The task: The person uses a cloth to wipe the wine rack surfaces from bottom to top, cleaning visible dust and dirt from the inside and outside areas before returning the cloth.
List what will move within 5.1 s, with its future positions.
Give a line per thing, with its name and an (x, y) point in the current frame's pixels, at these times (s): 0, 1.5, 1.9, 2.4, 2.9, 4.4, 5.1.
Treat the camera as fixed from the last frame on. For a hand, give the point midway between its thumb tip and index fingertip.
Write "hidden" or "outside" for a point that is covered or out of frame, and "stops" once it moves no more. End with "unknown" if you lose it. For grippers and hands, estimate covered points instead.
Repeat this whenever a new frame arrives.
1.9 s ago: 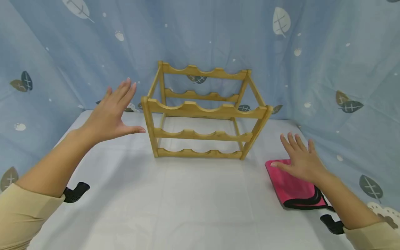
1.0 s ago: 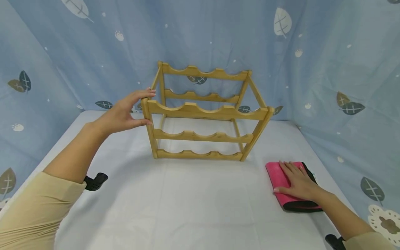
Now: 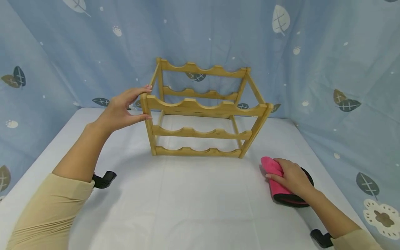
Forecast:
pink cloth with black trim: (285, 182) (283, 132) (277, 142) (269, 157) (261, 171) (169, 133) (165, 140)
left hand: (146, 106) (144, 110) (145, 110) (144, 111) (144, 112) (141, 118) (140, 119)
right hand: (271, 170) (275, 121) (266, 130) (255, 147) (245, 165) (154, 118) (149, 126)

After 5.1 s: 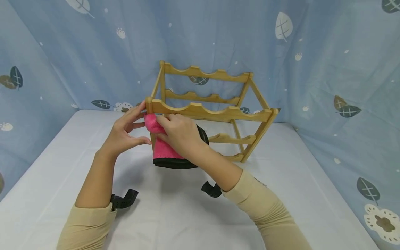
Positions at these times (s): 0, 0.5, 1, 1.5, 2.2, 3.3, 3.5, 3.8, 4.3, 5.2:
pink cloth with black trim: (171, 144) (169, 162) (172, 172) (173, 178) (179, 179) (164, 136) (165, 133) (171, 134) (185, 136) (212, 137)
right hand: (154, 129) (152, 146) (155, 157) (155, 168) (166, 169) (160, 125) (162, 123) (171, 123) (186, 124) (216, 124)

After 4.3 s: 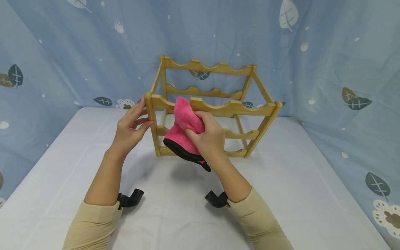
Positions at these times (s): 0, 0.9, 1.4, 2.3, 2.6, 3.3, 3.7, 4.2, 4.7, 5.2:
pink cloth with black trim: (185, 133) (213, 133) (225, 134) (257, 135) (259, 136) (231, 144) (192, 159) (171, 160) (169, 160) (177, 161)
right hand: (186, 120) (217, 119) (232, 120) (268, 122) (270, 121) (238, 134) (190, 149) (167, 148) (169, 146) (178, 146)

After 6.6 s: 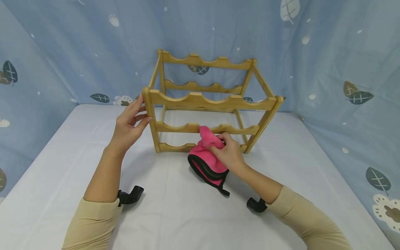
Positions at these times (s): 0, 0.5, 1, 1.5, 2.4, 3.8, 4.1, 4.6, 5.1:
pink cloth with black trim: (208, 158) (218, 159) (234, 159) (245, 159) (223, 171) (183, 169) (192, 170) (202, 169) (212, 169)
right hand: (211, 144) (222, 145) (240, 145) (254, 146) (220, 156) (174, 155) (184, 154) (195, 153) (206, 153)

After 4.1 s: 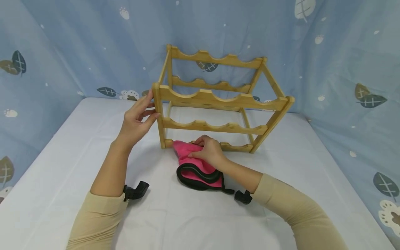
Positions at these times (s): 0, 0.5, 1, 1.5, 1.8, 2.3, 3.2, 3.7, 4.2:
pink cloth with black trim: (198, 167) (208, 167) (218, 167) (229, 168) (233, 169) (246, 171) (273, 175) (290, 168) (289, 168)
left hand: (153, 104) (153, 104) (153, 103) (153, 103) (153, 103) (153, 103) (153, 103) (150, 102) (162, 87)
right hand: (190, 151) (201, 151) (212, 152) (224, 153) (227, 154) (241, 155) (269, 159) (287, 153) (289, 151)

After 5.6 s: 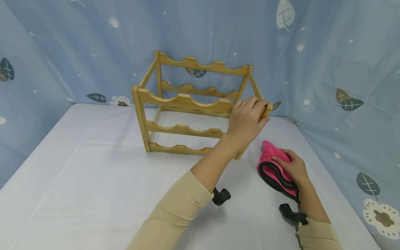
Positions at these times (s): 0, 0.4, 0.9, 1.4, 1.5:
wooden wine rack: (199, 104) (200, 111) (214, 119) (231, 123) hidden
pink cloth with black trim: (277, 169) (278, 170) (282, 168) (288, 172) hidden
left hand: (270, 110) (272, 127) (267, 155) (246, 161) unknown
right hand: (278, 155) (280, 155) (285, 156) (289, 156) unknown

